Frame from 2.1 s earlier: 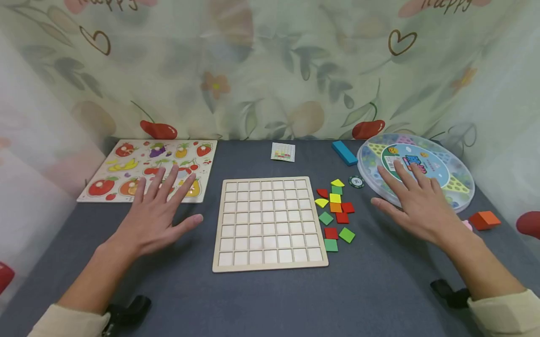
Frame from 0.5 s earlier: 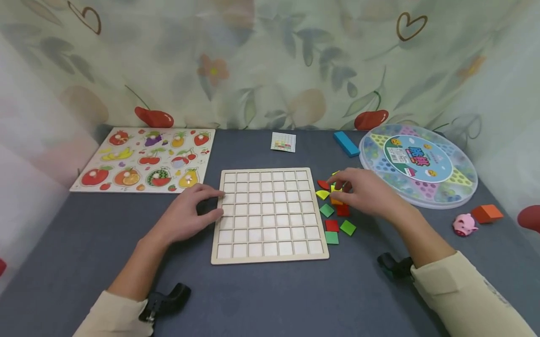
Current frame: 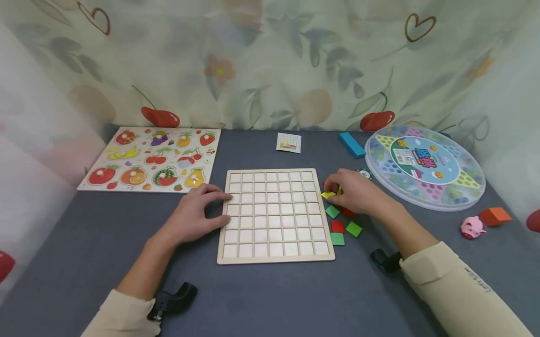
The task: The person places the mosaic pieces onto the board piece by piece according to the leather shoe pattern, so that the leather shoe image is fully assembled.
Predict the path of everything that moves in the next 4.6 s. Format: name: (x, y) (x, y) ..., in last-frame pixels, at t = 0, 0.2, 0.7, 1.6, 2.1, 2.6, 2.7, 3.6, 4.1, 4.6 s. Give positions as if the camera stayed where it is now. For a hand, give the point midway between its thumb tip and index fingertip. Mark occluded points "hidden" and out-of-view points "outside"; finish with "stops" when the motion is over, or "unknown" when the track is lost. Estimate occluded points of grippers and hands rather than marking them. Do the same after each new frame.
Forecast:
yellow quarter-circle tile: (328, 195) (329, 194) (318, 186) (247, 209) stops
right hand: (324, 195) (325, 195) (313, 187) (250, 205) (248, 207) (259, 198) (267, 193) (334, 174) stops

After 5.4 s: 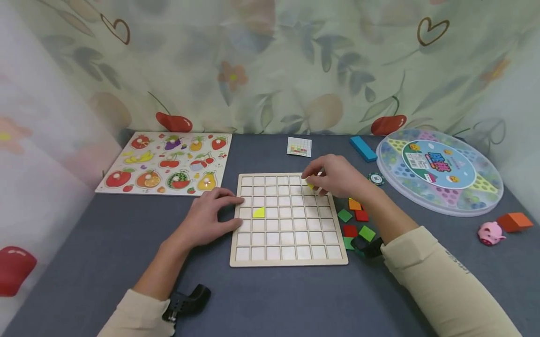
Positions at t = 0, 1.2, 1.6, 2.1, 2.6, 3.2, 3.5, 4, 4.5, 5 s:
yellow quarter-circle tile: (310, 185) (284, 214) stops
yellow square tile: (354, 195) (354, 195) (354, 195) (354, 195) (354, 195) (350, 196) (333, 185) (285, 206) (272, 223) (272, 225)
right hand: (305, 181) (282, 209) (282, 210) (313, 194) (348, 194) (347, 192) (332, 183) (289, 202) (273, 218) (270, 219)

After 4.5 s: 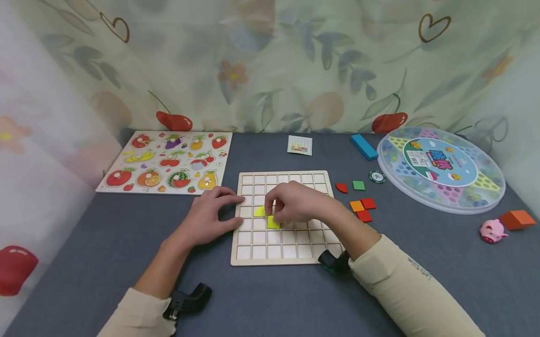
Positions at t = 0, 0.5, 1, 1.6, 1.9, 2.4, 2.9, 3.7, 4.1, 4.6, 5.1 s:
orange square tile: (357, 206) (357, 206) (356, 206) (355, 206) (355, 205) (357, 207) (342, 196) (263, 221) (258, 224) stops
right hand: (273, 216) (271, 217) (293, 205) (341, 203) (350, 205) (349, 205) (337, 196) (263, 214) (258, 220) (258, 221) (290, 210)

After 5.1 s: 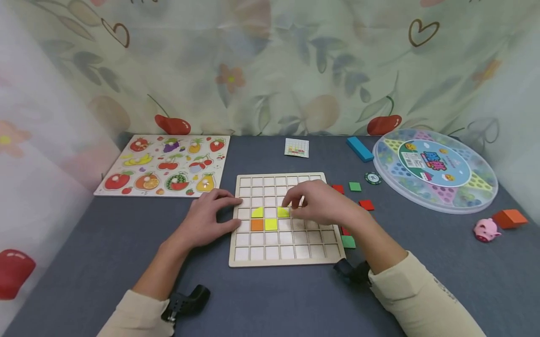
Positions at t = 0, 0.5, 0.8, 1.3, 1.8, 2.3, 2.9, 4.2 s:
green square tile: (342, 215) (342, 215) (341, 214) (329, 197) (293, 203) (264, 233) (257, 240) (257, 238)
right hand: (287, 211) (330, 210) (338, 213) (326, 197) (291, 201) (263, 225) (257, 234) (327, 224)

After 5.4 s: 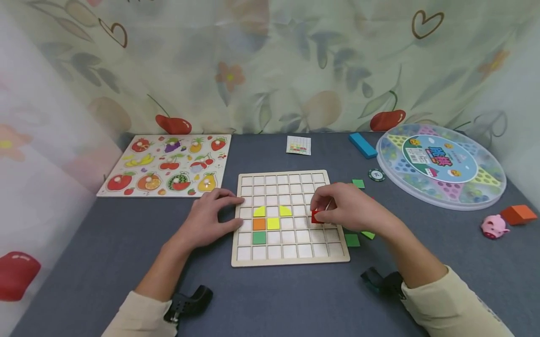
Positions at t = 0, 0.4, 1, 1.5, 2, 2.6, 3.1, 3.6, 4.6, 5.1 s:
red square tile: (316, 216) (288, 223) (273, 238) stops
red square tile: (364, 217) (364, 217) (364, 217) (364, 217) hidden hidden (362, 217) (342, 205) (289, 237) (288, 237)
right hand: (314, 214) (287, 220) (272, 233) (275, 230) (306, 218) (347, 211) (355, 216) (336, 207) (288, 231) (291, 228)

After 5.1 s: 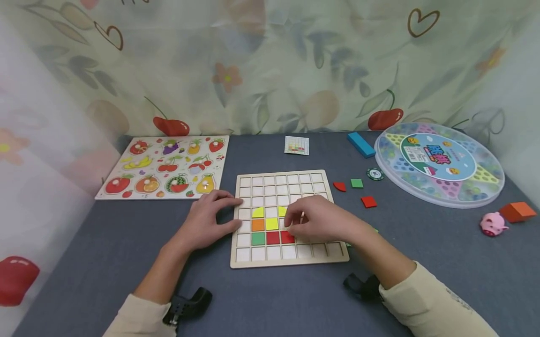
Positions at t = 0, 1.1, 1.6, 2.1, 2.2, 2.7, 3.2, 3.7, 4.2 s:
lime green square tile: hidden (371, 232) (357, 222) (314, 229) (307, 231) (301, 236) stops
right hand: (290, 228) (366, 231) (350, 218) (309, 224) (304, 226) (300, 232) (315, 225) (344, 238) (346, 232)

